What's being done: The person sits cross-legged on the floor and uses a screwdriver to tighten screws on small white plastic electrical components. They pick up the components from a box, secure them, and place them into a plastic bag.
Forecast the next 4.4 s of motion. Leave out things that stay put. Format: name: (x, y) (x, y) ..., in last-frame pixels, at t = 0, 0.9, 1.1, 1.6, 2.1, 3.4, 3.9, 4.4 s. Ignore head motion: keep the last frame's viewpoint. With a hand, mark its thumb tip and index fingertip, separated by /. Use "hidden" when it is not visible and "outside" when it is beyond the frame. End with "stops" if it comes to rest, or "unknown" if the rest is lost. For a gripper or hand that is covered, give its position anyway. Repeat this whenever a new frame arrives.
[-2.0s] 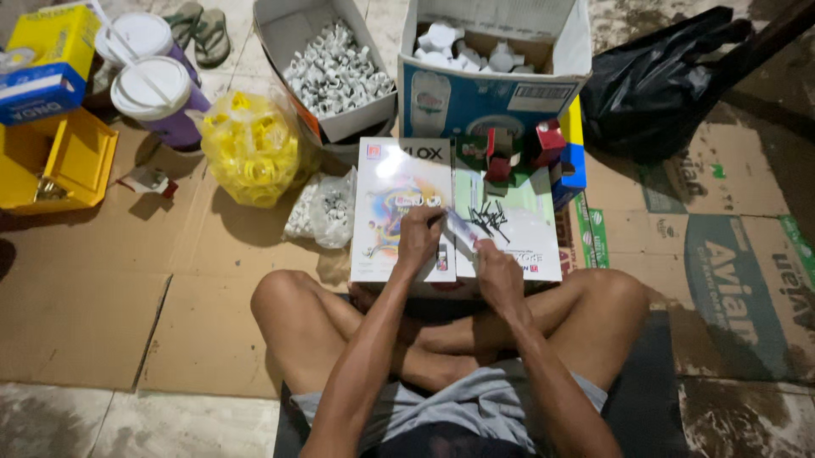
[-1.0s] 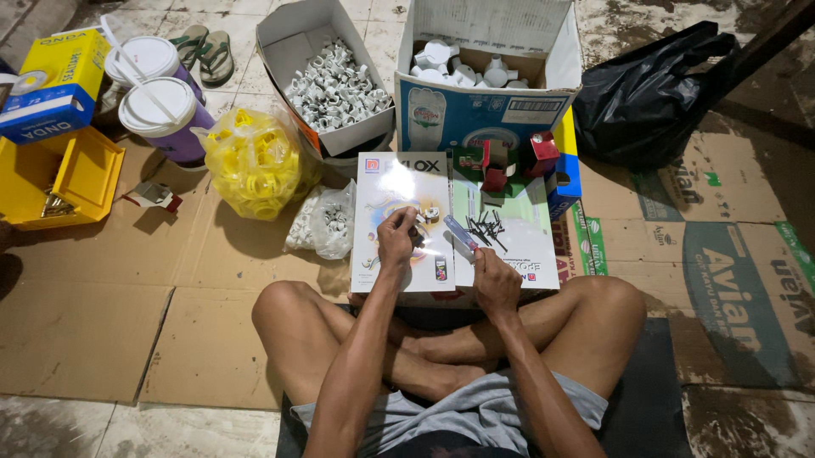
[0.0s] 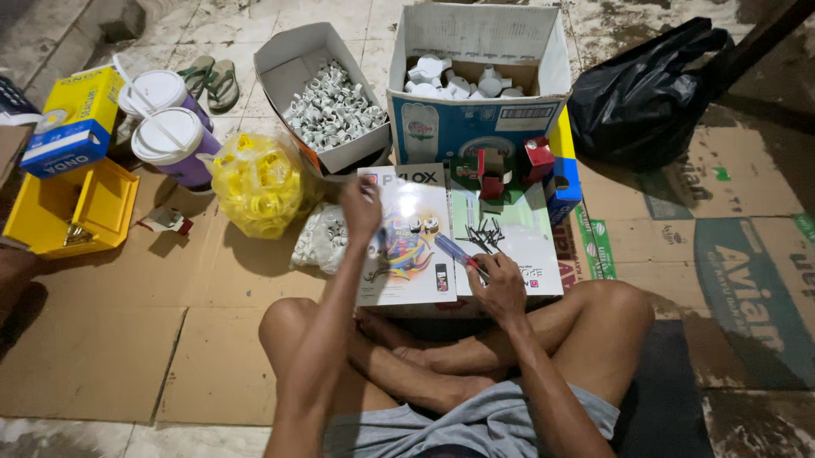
blue and red screwdriver: (461, 256) (439, 254) (439, 254) (439, 254) (439, 254) (439, 254) (439, 254) (454, 252)
small white plastic clip: (415, 225) (421, 230) (424, 233) (431, 246) (429, 248) (432, 251) stops
small black screw: hidden hidden hidden (488, 247) (481, 252) (436, 248) (432, 248) (437, 255)
left hand: (373, 187)/(374, 184) (430, 239)/(429, 234) (434, 248)/(436, 237) (430, 262)/(440, 252) (429, 262)/(438, 251) (435, 259)/(436, 252) (435, 260)/(435, 257) (437, 258)/(438, 250)
right hand: (469, 268)/(474, 260) (484, 250)/(488, 248) (484, 250)/(485, 249) (488, 248)/(490, 242) (481, 251)/(487, 247) (435, 250)/(435, 243) (435, 252)/(431, 249) (487, 269)/(489, 261)

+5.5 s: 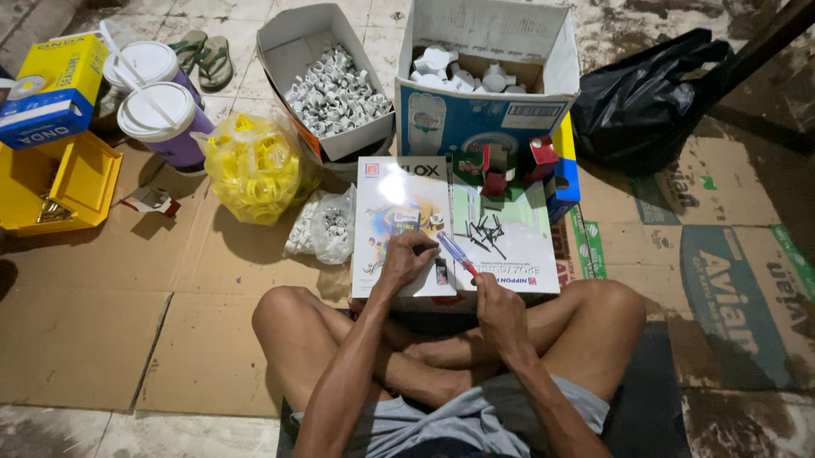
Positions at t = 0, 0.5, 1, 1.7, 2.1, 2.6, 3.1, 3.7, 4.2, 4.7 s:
small white plastic clip: (433, 248) (429, 248) (428, 247) (432, 246) (432, 246) (430, 245) (413, 230) (395, 211) hidden hidden
small black screw: (436, 247) (432, 246) (431, 246) (434, 245) (435, 245) (433, 244) (418, 222) hidden hidden hidden
left hand: (437, 251)/(438, 242) (433, 250)/(437, 242) (433, 251)/(436, 246) (435, 249)/(437, 240) (436, 249)/(437, 241) (435, 249)/(437, 242) (416, 227)/(417, 229) (404, 209)/(404, 213) (397, 192)/(400, 180) (437, 235)/(438, 229)
right hand: (480, 281)/(476, 285) (476, 284)/(473, 288) (474, 283)/(471, 289) (483, 280)/(477, 285) (477, 282)/(475, 291) (479, 279)/(477, 293) (488, 255)/(490, 261) (480, 258)/(490, 260) (489, 254)/(494, 258) (485, 249)/(488, 242)

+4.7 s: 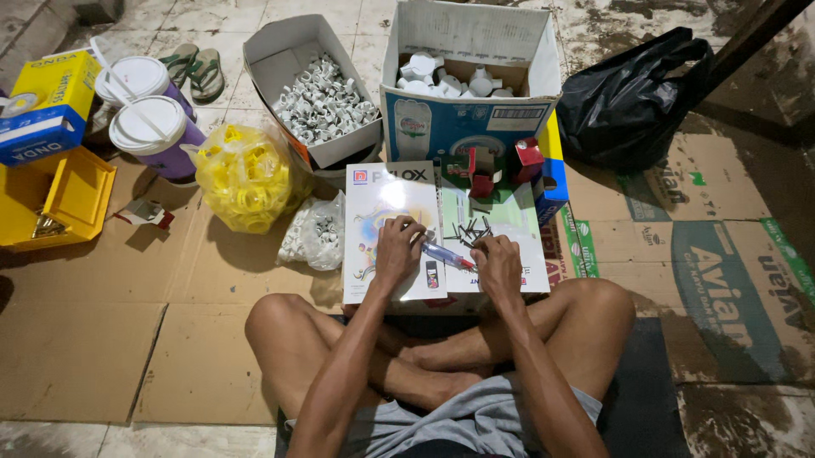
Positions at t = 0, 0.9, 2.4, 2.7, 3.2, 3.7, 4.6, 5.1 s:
small white plastic clip: hidden (406, 228) (402, 229) (407, 227) (423, 241) stops
small black screw: hidden hidden (483, 246) (475, 232) (460, 230) (433, 232) (429, 237) (427, 240)
left hand: (425, 239)/(426, 233) (413, 236)/(406, 211) (405, 232)/(400, 218) (407, 231)/(406, 217) (427, 244)/(433, 233) stops
right hand: (473, 252)/(476, 245) (478, 250)/(483, 249) (480, 248)/(485, 248) (478, 240)/(478, 230) (460, 233)/(460, 221) (433, 230)/(432, 226) (433, 241)/(429, 235) (468, 271)/(466, 253)

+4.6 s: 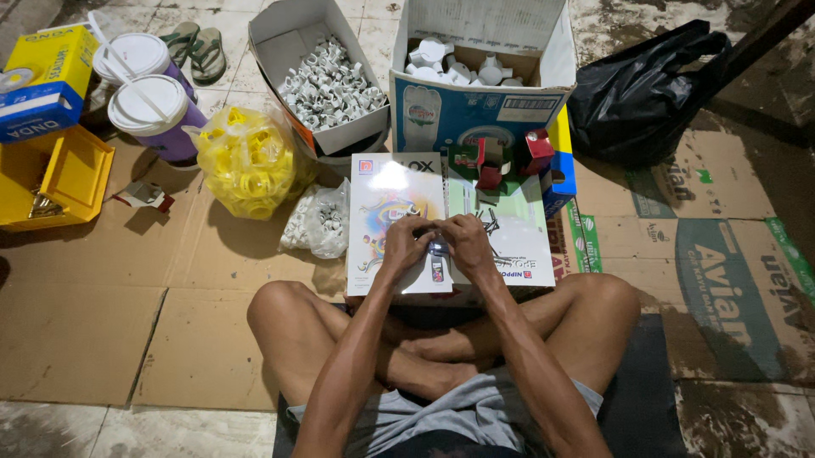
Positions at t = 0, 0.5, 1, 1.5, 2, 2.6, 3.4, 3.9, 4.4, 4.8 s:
blue and red screwdriver: (439, 248) (458, 247) (462, 232) (451, 233) (452, 220) (451, 221) (457, 216) (447, 232) stops
right hand: (441, 232)/(436, 225) (475, 262)/(474, 244) (471, 245)/(471, 226) (462, 248)/(452, 223) (467, 238)/(462, 212) (466, 239)/(462, 216) (470, 239)/(467, 221) (462, 247)/(460, 229) (462, 244)/(462, 237) (465, 244)/(465, 242)

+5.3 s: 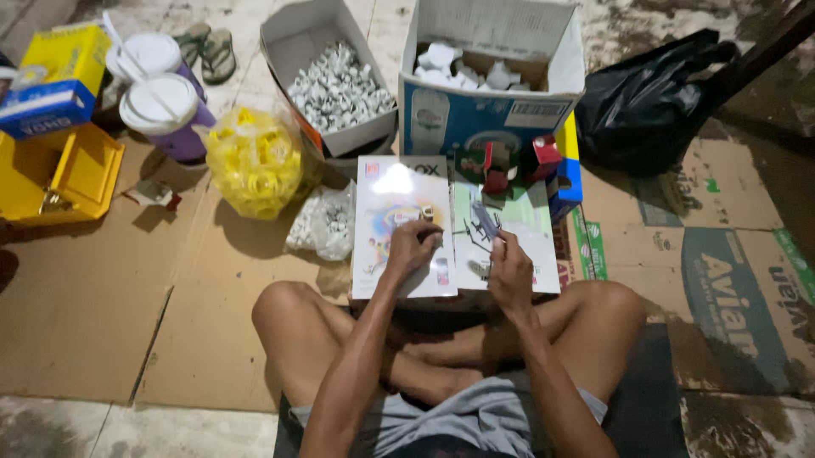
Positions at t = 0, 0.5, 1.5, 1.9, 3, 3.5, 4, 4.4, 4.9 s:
blue and red screwdriver: (488, 226) (496, 251) (486, 238) (486, 236) (492, 240) (497, 234) (496, 232) (500, 225) (497, 225)
small white plastic clip: (436, 233) (434, 229) (423, 214) hidden hidden hidden hidden hidden hidden
small white plastic clip: (427, 212) (427, 212) (427, 212) (427, 212) (436, 217) (435, 228) stops
small black screw: (438, 230) (436, 225) (426, 210) hidden hidden hidden hidden hidden hidden
left hand: (438, 236)/(441, 228) (436, 233)/(437, 220) (429, 225)/(425, 208) (378, 149)/(364, 146) (439, 229)/(433, 222) (439, 230)/(427, 232) (444, 233)/(440, 227) (434, 229)/(437, 232) (437, 240)/(436, 222)
right hand: (499, 239)/(492, 240) (482, 282)/(506, 270) (486, 249)/(497, 243) (488, 247)/(497, 244) (483, 254)/(496, 249) (504, 249)/(499, 241) (497, 247)/(495, 239) (502, 239)/(508, 228) (503, 240)/(503, 228)

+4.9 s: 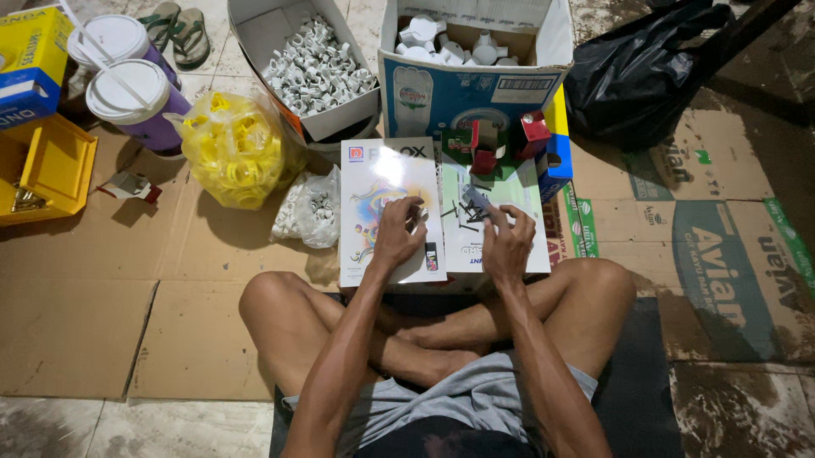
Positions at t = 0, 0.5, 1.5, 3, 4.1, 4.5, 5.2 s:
blue and red screwdriver: (484, 206) (482, 212) (491, 223) (483, 214) (444, 228) (450, 217) (442, 228)
small black screw: hidden (470, 227) (430, 214) (429, 220) stops
left hand: (423, 224)/(422, 206) (423, 224)/(423, 207) (426, 224)/(428, 216) stops
right hand: (491, 221)/(491, 209) (472, 231)/(475, 232) (435, 215)/(430, 213) (488, 231)/(497, 216) (456, 242)/(453, 231) (460, 237)/(460, 226) (458, 246)/(452, 232)

